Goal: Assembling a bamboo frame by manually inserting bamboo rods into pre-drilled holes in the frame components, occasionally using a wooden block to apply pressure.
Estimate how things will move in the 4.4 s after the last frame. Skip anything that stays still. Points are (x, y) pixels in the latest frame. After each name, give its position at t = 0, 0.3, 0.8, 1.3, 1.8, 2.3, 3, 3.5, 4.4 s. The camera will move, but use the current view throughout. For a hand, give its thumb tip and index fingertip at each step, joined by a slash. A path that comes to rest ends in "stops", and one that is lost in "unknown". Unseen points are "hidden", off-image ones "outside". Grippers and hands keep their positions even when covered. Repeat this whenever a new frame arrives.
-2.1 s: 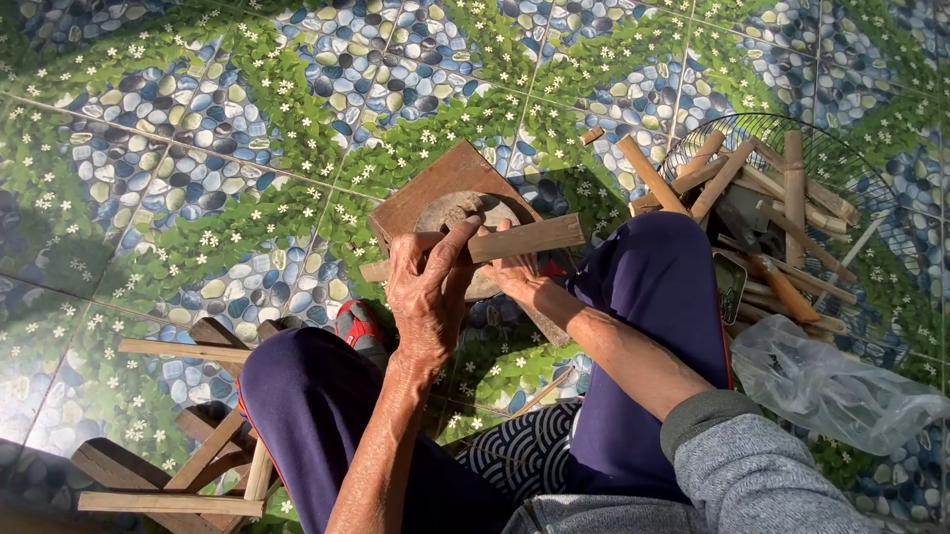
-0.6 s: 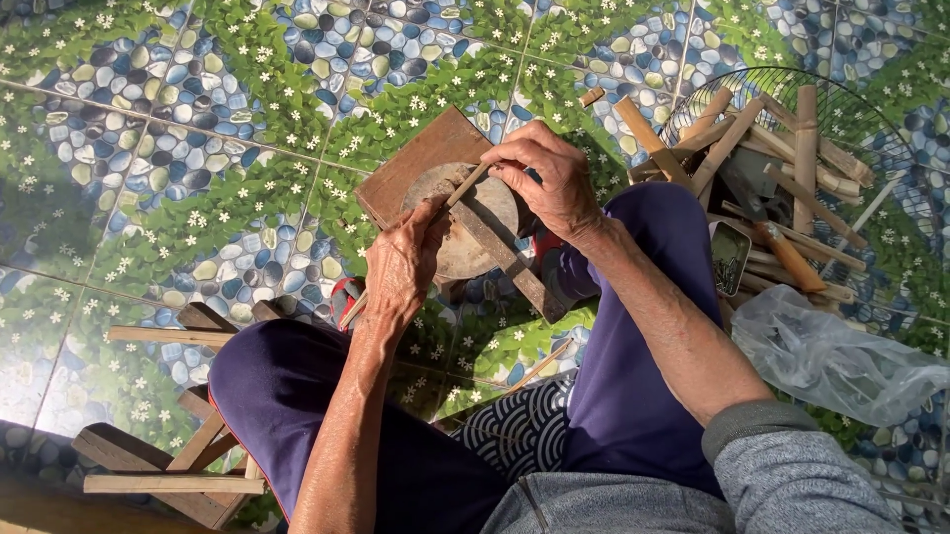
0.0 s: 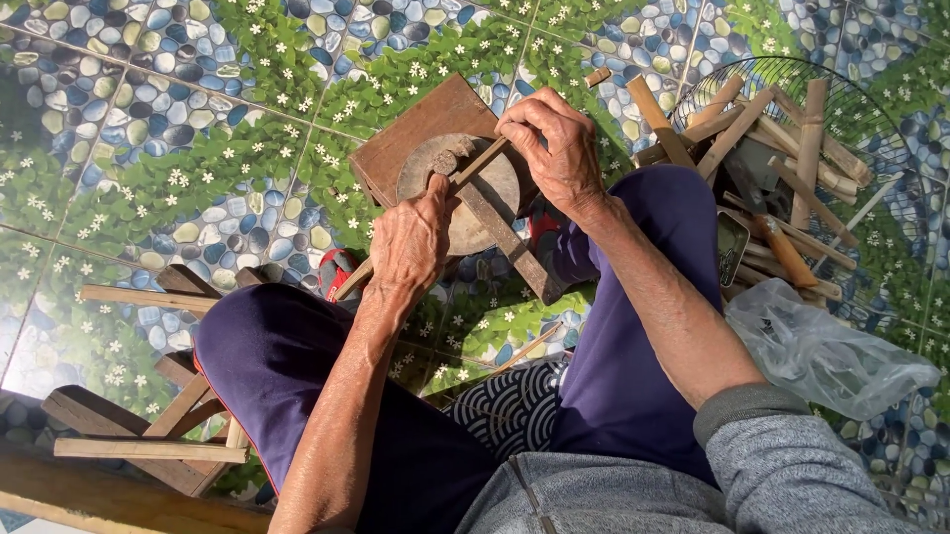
flat bamboo slat: (422, 217) (415, 218) (387, 259) (378, 250) (373, 249) (366, 242) (358, 232) (369, 216) (357, 211)
left hand: (452, 198)/(441, 196) (439, 208)/(433, 195) (429, 221)/(425, 217) (427, 209)/(423, 213) (436, 198)/(429, 204) (433, 200)/(431, 198) (413, 190)/(423, 178) (438, 183)/(433, 146) (435, 180)/(429, 144)
right hand: (508, 122)/(501, 119) (502, 122)/(495, 130) (431, 192)/(425, 178) (432, 180)/(429, 174) (439, 175)/(438, 172) (455, 162)/(457, 169) (447, 175)/(444, 141) (459, 163)/(452, 133) (449, 171)/(453, 175)

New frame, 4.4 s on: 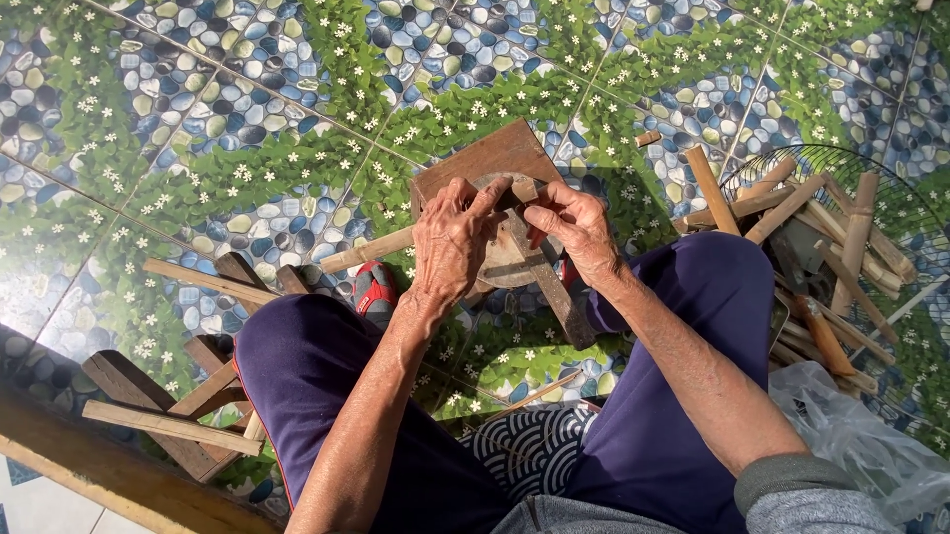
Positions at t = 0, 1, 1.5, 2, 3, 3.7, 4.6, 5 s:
flat bamboo slat: (427, 230) (452, 245) (463, 242) (466, 242) (439, 260) (433, 252) (426, 255) (428, 236)
left hand: (503, 212)/(505, 178) (509, 213)/(505, 208) (509, 214)/(505, 213) (505, 219)/(508, 169) (502, 230)/(501, 229) (494, 228)/(496, 223) (496, 227)/(488, 230) (470, 197)/(470, 200)

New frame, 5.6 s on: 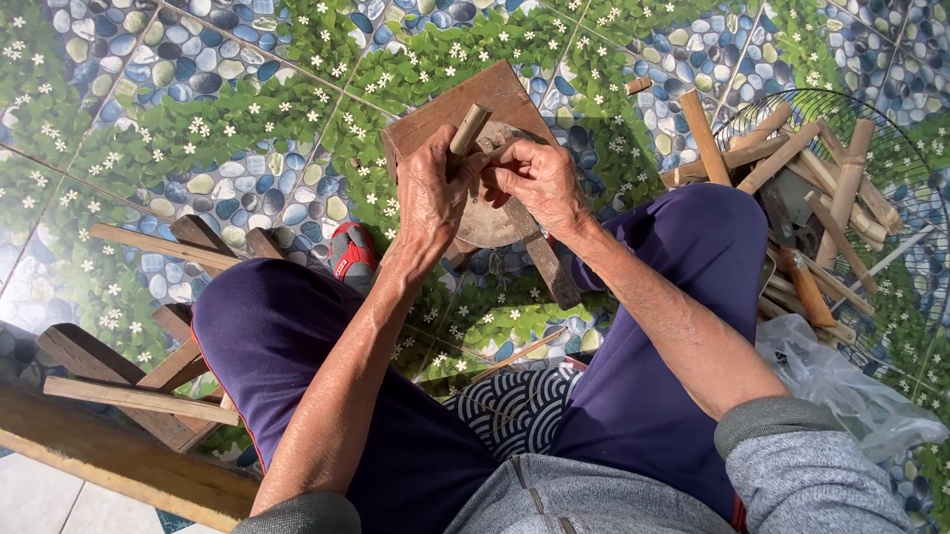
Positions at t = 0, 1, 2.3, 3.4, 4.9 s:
flat bamboo slat: (433, 178) (417, 171) (424, 232) (424, 233) (415, 216)
claw hammer with wooden handle: (528, 228) (533, 209) stops
left hand: (482, 157)/(472, 160) (456, 150)/(443, 153) (487, 210)/(477, 207) (489, 206)/(475, 201) (499, 190)/(485, 191)
right hand: (479, 169)/(483, 170) (513, 192)/(530, 168) (497, 176)/(501, 170) (494, 182)/(496, 177) (492, 184)/(493, 177)

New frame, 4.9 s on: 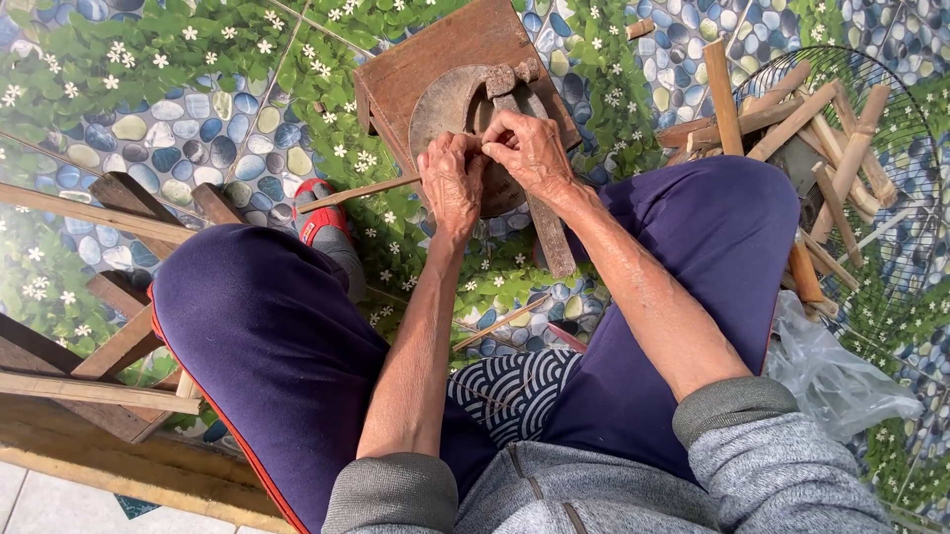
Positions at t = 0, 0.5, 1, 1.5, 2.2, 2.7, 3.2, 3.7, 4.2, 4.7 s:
claw hammer with wooden handle: (531, 177) (531, 177) (531, 177) (531, 174) (568, 222) (561, 225) (569, 220) (568, 219) (566, 224) (564, 226)
right hand: (485, 147)/(487, 139) (483, 149)/(482, 146) (483, 148)/(486, 142) (506, 149)/(524, 112) (525, 181)/(531, 169) (511, 178)/(528, 153) (525, 172)/(538, 151) (525, 172)/(541, 151) (521, 177)/(536, 154) (513, 176)/(523, 152)

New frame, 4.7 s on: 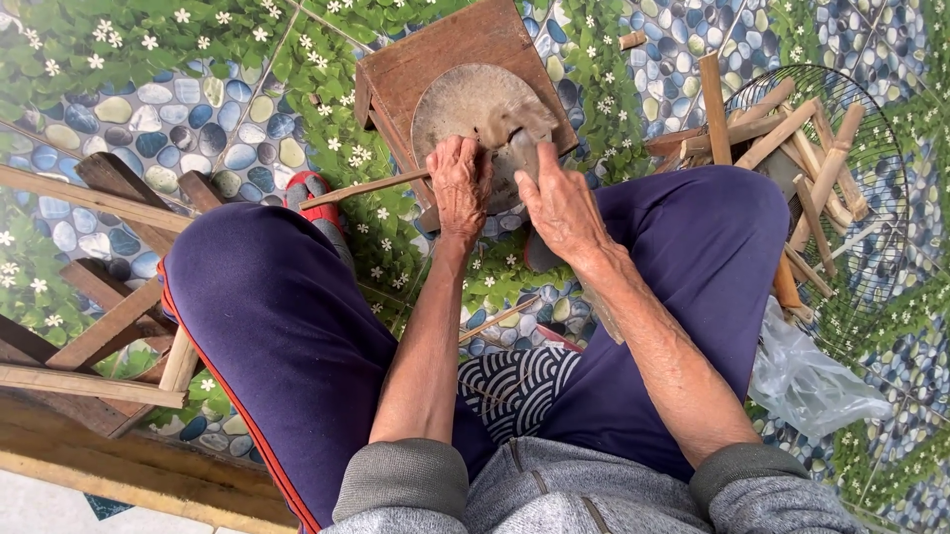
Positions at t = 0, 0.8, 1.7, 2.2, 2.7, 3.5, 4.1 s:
flat bamboo slat: (398, 178) (401, 179) (396, 186) (401, 184) (401, 183) (411, 173) (409, 161)
claw hammer with wooden handle: (564, 224) (558, 224) (561, 222) (557, 218) (553, 213) (567, 213) (573, 207)
left hand: (485, 153)/(478, 160) (488, 156)/(478, 163) (457, 167)/(461, 160) (459, 155)/(452, 160) (454, 159)/(453, 160) (488, 146)/(481, 143) (497, 147)/(482, 150)
right hand: (518, 173)/(528, 150) (515, 178)/(526, 151) (514, 177)/(527, 147) (512, 175)/(523, 148) (507, 172)/(517, 143) (527, 164)/(542, 143) (532, 159)/(550, 138)

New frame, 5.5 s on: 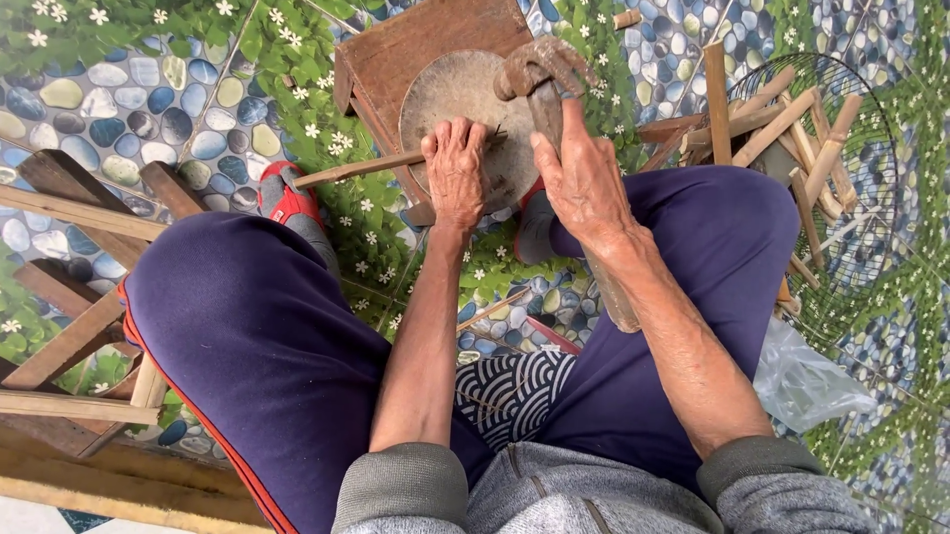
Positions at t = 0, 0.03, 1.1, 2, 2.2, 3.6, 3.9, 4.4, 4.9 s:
flat bamboo slat: (398, 160) (399, 160) (403, 161) (405, 162) (405, 163) (406, 157) (404, 160) (466, 120) (436, 102)
claw hammer with wooden handle: (579, 199) (578, 200) (589, 195) (580, 210) (596, 179) (570, 217) (579, 207) (628, 195) (661, 212)
left hand: (478, 146)/(483, 136) (477, 144)/(482, 138) (474, 147)/(478, 141) (481, 132)/(471, 147) (496, 146)/(476, 142) (488, 140)/(473, 140) (476, 139)/(471, 130) (566, 112)/(581, 103) (562, 127)/(591, 123)
right hand: (534, 140)/(558, 97) (533, 145)/(550, 111) (546, 133)/(576, 97) (536, 159)/(549, 122) (574, 119)/(596, 83) (526, 161)/(542, 133) (549, 140)/(554, 140) (628, 104)/(615, 103) (673, 109)/(639, 103)

